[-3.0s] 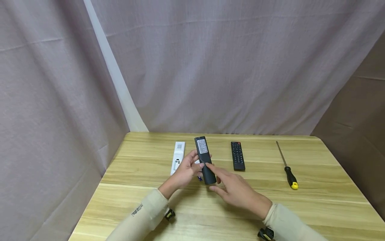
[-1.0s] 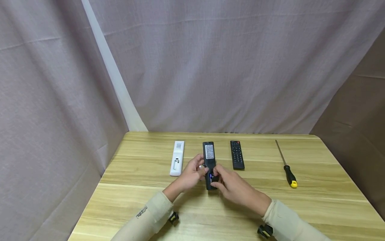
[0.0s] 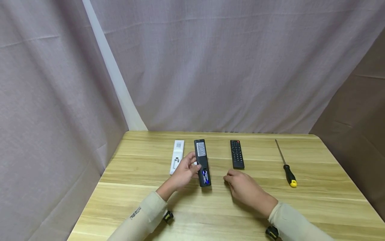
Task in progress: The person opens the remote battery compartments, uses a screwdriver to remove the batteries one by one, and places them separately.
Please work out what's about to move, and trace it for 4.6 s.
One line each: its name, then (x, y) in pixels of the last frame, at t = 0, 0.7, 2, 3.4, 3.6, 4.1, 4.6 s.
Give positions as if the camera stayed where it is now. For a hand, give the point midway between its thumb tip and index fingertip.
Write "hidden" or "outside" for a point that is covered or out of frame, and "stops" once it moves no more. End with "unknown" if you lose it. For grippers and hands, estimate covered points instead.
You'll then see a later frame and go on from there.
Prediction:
black battery cover: (225, 179) (227, 178) (227, 163) stops
right hand: (232, 179) (235, 184) (235, 167) (274, 167) (288, 165) (294, 172) (294, 171)

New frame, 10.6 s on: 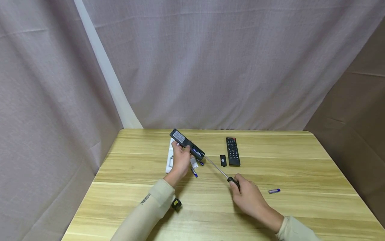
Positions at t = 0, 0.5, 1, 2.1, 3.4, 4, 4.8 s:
long black remote with white label: (188, 144) (187, 145) (186, 145) (187, 142) (190, 147) (195, 146) (208, 152)
screwdriver with black and yellow handle: (228, 178) (229, 179) (228, 179) (230, 177) (228, 176) (233, 175) (237, 172)
blue and silver battery: (197, 152) (197, 154) (196, 154) (197, 151) (227, 166) stops
left hand: (192, 142) (191, 143) (190, 143) (191, 140) (194, 143) (200, 142) (213, 145)
right hand: (237, 184) (238, 185) (237, 186) (238, 184) (237, 182) (242, 181) (246, 178)

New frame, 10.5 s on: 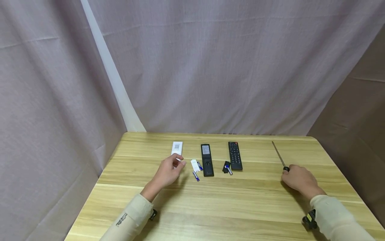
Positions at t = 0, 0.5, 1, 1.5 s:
left hand: (192, 161) (194, 160) (203, 164) (225, 155)
right hand: (293, 172) (277, 170) (258, 187) (256, 188)

